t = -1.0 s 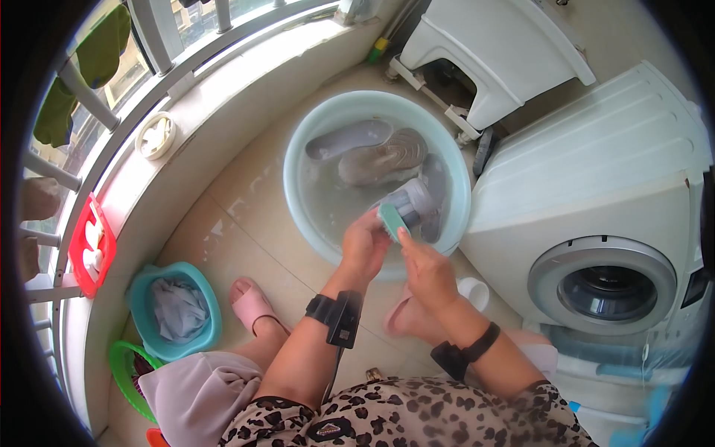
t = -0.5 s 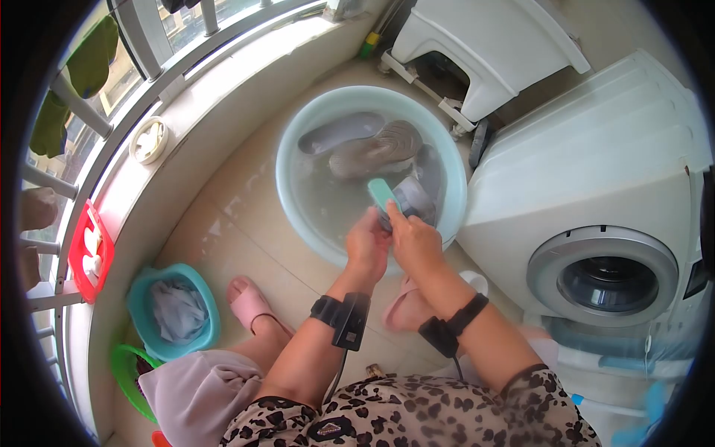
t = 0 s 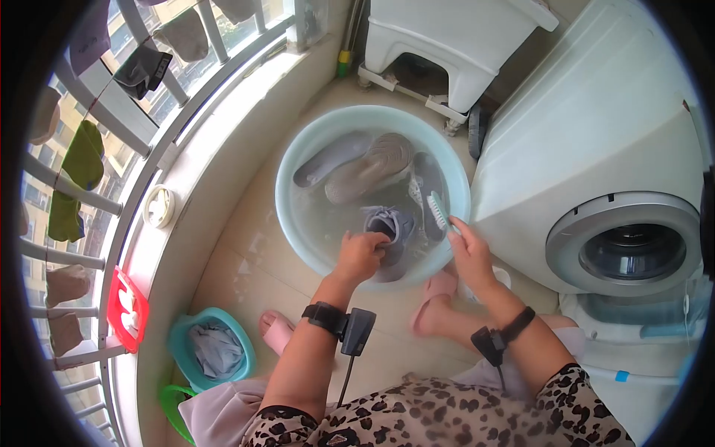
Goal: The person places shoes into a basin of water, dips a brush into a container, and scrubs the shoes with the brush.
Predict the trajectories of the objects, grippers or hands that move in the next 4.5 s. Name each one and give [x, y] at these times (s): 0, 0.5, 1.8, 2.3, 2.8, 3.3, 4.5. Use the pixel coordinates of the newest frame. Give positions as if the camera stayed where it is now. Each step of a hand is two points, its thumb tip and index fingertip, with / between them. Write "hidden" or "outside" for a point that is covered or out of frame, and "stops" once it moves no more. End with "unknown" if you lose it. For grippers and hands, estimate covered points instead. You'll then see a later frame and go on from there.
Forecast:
gray lace-up sneaker: [389, 236] [398, 199] [409, 203] [390, 219] [365, 234] [376, 242] [362, 235]
mint green scrub brush: [440, 213] [402, 216] [445, 205] [422, 232] [403, 238] [391, 224] [363, 210]
left hand: [382, 256]/[384, 246] [379, 253]/[379, 247] [414, 258]/[399, 257] [382, 216]/[393, 210] [361, 235]/[366, 230] [381, 246]/[382, 234] [373, 249]/[365, 205]
right hand: [451, 235]/[452, 220] [413, 238]/[410, 220] [433, 232]/[432, 213] [409, 246]/[405, 240] [413, 244]/[408, 238] [407, 242]/[400, 230] [376, 236]/[380, 200]

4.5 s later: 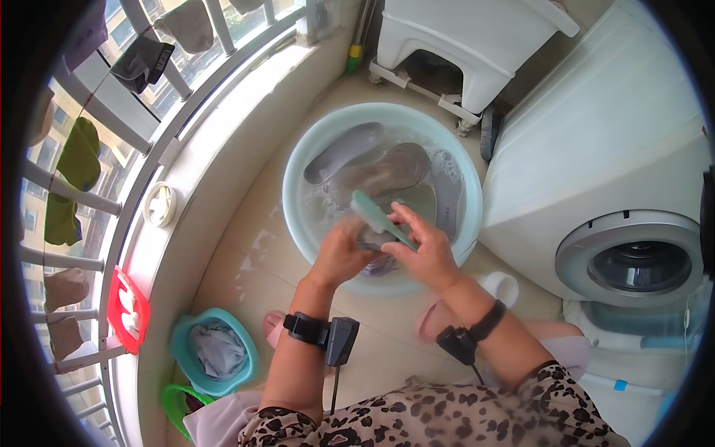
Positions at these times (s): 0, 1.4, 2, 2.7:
gray lace-up sneaker: [375, 242] [345, 229] [372, 232] [371, 240]
mint green scrub brush: [378, 217] [394, 234] [418, 218] [369, 262]
left hand: [386, 258]/[379, 211] [349, 247]/[314, 217] [362, 257]/[343, 227] [382, 269]/[367, 254]
right hand: [391, 245]/[396, 207] [404, 242]/[402, 238] [420, 232]/[418, 226] [385, 292]/[380, 273]

